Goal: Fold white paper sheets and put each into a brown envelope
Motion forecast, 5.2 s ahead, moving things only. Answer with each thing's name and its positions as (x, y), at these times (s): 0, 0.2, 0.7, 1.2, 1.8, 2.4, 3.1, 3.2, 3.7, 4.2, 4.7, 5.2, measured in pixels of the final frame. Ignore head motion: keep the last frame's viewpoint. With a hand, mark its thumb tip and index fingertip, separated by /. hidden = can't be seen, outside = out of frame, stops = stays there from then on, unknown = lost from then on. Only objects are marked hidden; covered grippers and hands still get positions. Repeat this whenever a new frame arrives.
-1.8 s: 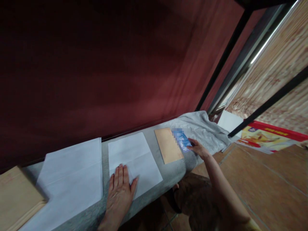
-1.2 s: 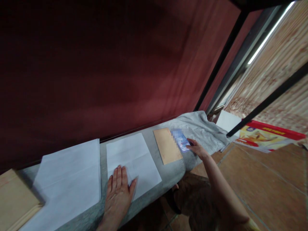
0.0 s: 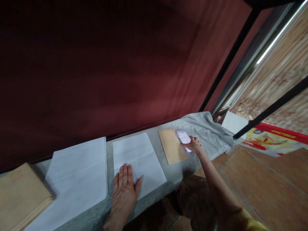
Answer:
left hand: (141, 180)/(130, 167) (141, 180)/(130, 167) (140, 179)/(130, 167) (140, 179)/(131, 167) (142, 182)/(139, 170) (143, 183)/(141, 171) (136, 168)/(132, 157) (135, 165)/(132, 155) (132, 161)/(130, 150) (129, 158)/(121, 151) (128, 167)/(122, 159) (146, 178)/(140, 165)
right hand: (182, 144)/(188, 137) (182, 144)/(189, 137) (181, 144)/(189, 137) (179, 141)/(185, 132) (139, 169)/(136, 161) (142, 165)/(139, 157) (141, 164)/(138, 155) (141, 161)/(139, 153) (136, 155)/(134, 148) (141, 146)/(142, 138) (136, 165)/(133, 156) (143, 160)/(141, 151)

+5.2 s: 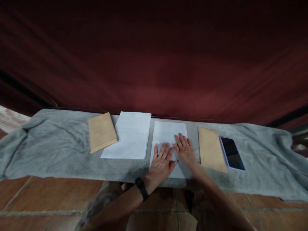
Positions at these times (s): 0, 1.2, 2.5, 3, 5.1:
left hand: (175, 162)/(173, 149) (172, 140)/(173, 133) (165, 134)/(162, 126) (166, 151)/(167, 140) (160, 151)/(160, 146)
right hand: (176, 146)/(176, 137) (176, 146)/(173, 138) (179, 135)/(181, 128) (170, 149)/(169, 140) (187, 155)/(186, 157)

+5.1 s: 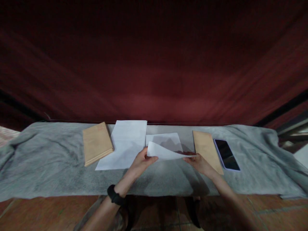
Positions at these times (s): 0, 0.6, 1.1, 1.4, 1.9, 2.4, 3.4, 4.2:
left hand: (157, 158)/(156, 152) (153, 155)/(154, 150) (153, 156)/(156, 147) (169, 160)/(169, 149) (167, 155)/(162, 144) (167, 155)/(164, 145) (160, 148)/(154, 139) (161, 154)/(156, 143)
right hand: (184, 160)/(183, 162) (186, 154)/(186, 155) (186, 156)/(185, 147) (174, 151)/(172, 143) (174, 149)/(175, 140) (169, 148)/(168, 140) (179, 145)/(183, 138) (176, 150)/(180, 141)

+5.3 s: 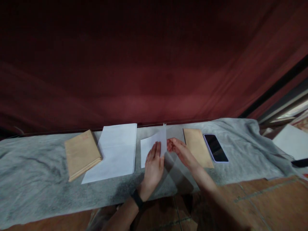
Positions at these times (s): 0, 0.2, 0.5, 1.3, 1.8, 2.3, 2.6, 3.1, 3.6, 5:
white paper sheet: (155, 147) (152, 141) (155, 148) (160, 156) stops
right hand: (174, 140)/(168, 143) (173, 142)/(167, 143) (173, 145)/(174, 138) (171, 146)/(170, 139) (166, 153)/(169, 143) (162, 156)/(160, 147) (164, 155)/(166, 145) (162, 154)/(161, 146) (165, 151)/(167, 142) (170, 165)/(170, 152)

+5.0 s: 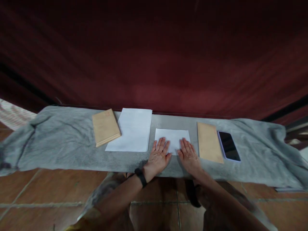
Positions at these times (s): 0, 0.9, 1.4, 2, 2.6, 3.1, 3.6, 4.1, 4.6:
white paper sheet: (172, 142) (172, 142) (171, 141) (170, 142) (172, 140) (188, 125) (173, 136) (171, 141) (171, 141)
left hand: (170, 154)/(169, 142) (165, 150)/(162, 140) (170, 140)/(170, 131) (160, 135)/(159, 127) (160, 132)/(155, 122) (167, 130)/(163, 126) (157, 135)/(154, 120) (157, 138)/(158, 128) (172, 147)/(172, 136)
right hand: (180, 152)/(181, 141) (182, 150)/(184, 141) (175, 140)/(176, 133) (177, 138)/(182, 130) (171, 143)/(173, 131) (198, 128)/(190, 124) (191, 137)/(190, 133) (189, 146)/(186, 139) (186, 143)/(185, 137)

